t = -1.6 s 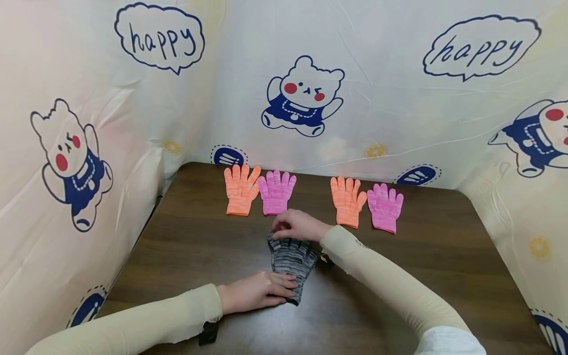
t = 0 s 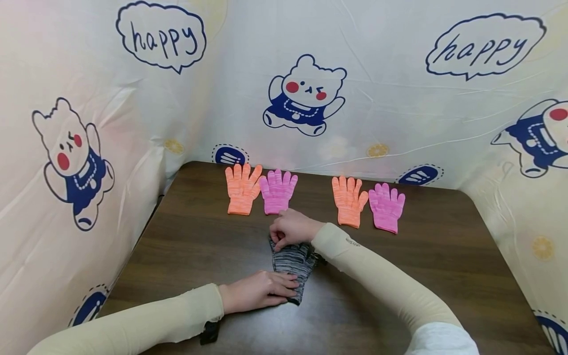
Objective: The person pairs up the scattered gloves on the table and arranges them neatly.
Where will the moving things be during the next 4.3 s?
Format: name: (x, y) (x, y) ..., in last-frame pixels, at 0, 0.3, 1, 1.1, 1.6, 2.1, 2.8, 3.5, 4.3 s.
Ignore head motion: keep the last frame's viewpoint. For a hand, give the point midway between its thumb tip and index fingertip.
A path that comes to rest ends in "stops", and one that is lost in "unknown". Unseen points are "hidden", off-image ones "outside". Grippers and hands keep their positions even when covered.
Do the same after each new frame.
gray knit gloves: (293, 263) (293, 263) (292, 263) (292, 263) (292, 263) (293, 262) (293, 262) (293, 260) (275, 261)
left hand: (284, 301) (284, 300) (284, 300) (284, 300) (284, 300) (285, 300) (285, 300) (291, 288) (272, 290)
right hand: (268, 248) (269, 246) (275, 243) (276, 244) (284, 241) (290, 239) (298, 235) (311, 237) (315, 243)

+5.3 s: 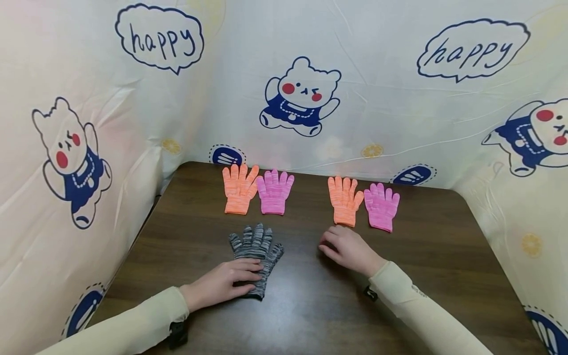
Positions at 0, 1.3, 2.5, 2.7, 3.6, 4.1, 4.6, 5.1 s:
orange knit glove: (239, 190) (239, 190) (239, 190) (239, 190) (237, 191) (238, 190) (245, 190) (258, 190)
right hand: (312, 248) (278, 223) (237, 188) (234, 189) (231, 187) (231, 182) (238, 182) (251, 181)

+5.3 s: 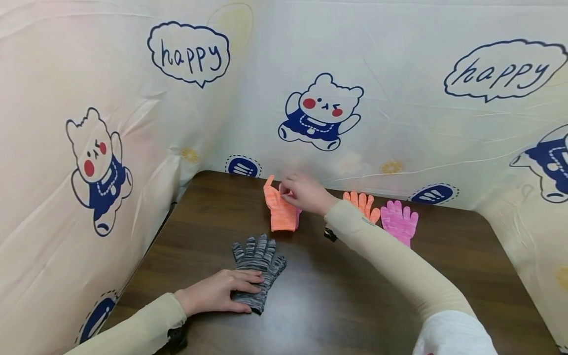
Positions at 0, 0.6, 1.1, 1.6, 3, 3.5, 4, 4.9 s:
orange knit glove: (281, 207) (303, 224) (317, 246) (321, 272) (317, 281) stops
left hand: (249, 301) (249, 301) (250, 302) (250, 301) (250, 300) (251, 299) (273, 303) (311, 309)
right hand: (273, 197) (297, 216) (311, 238) (316, 267) (316, 280) stops

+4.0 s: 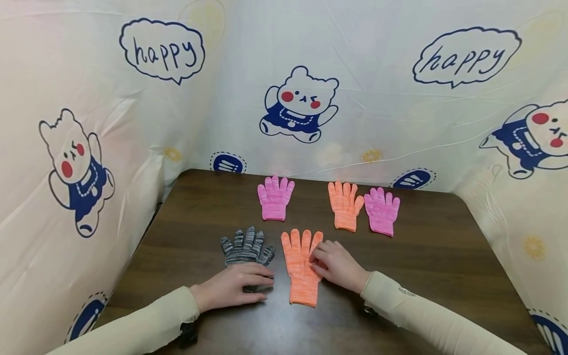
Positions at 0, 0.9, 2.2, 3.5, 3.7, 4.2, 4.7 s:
left hand: (262, 293) (299, 296) stops
right hand: (302, 268) (304, 269) (309, 259) (337, 211) (336, 212) (335, 212) (339, 215)

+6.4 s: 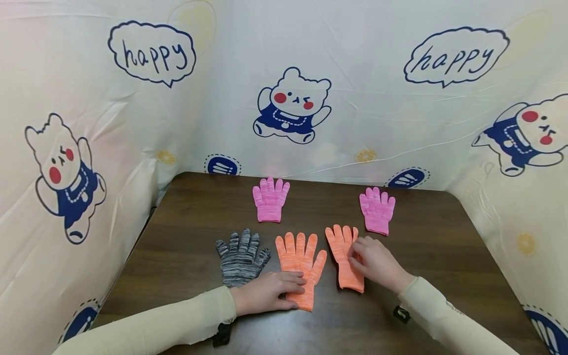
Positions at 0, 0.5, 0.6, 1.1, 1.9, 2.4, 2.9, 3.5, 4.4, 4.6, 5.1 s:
orange knit glove: (347, 258) (350, 268) (350, 269) (350, 270) (351, 269) (351, 269) (350, 268) (350, 269) (349, 269) (349, 266) (342, 258)
right hand: (341, 262) (342, 275) (343, 276) (342, 277) (350, 240) (349, 240) (344, 239) (340, 237) (343, 234) (344, 231) (339, 222)

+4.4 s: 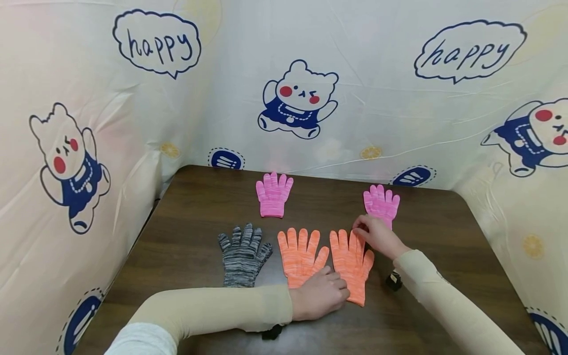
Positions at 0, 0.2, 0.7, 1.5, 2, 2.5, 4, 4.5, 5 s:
orange knit glove: (351, 266) (351, 263) (344, 255) (322, 257) (307, 260) (299, 263) (302, 261) (304, 262) (308, 261)
left hand: (337, 302) (336, 299) (329, 290) (308, 298) (292, 299) (283, 302) (294, 303) (294, 302) (298, 300)
right hand: (346, 231) (347, 228) (343, 219) (317, 219) (301, 222) (291, 224) (308, 247) (316, 247) (319, 245)

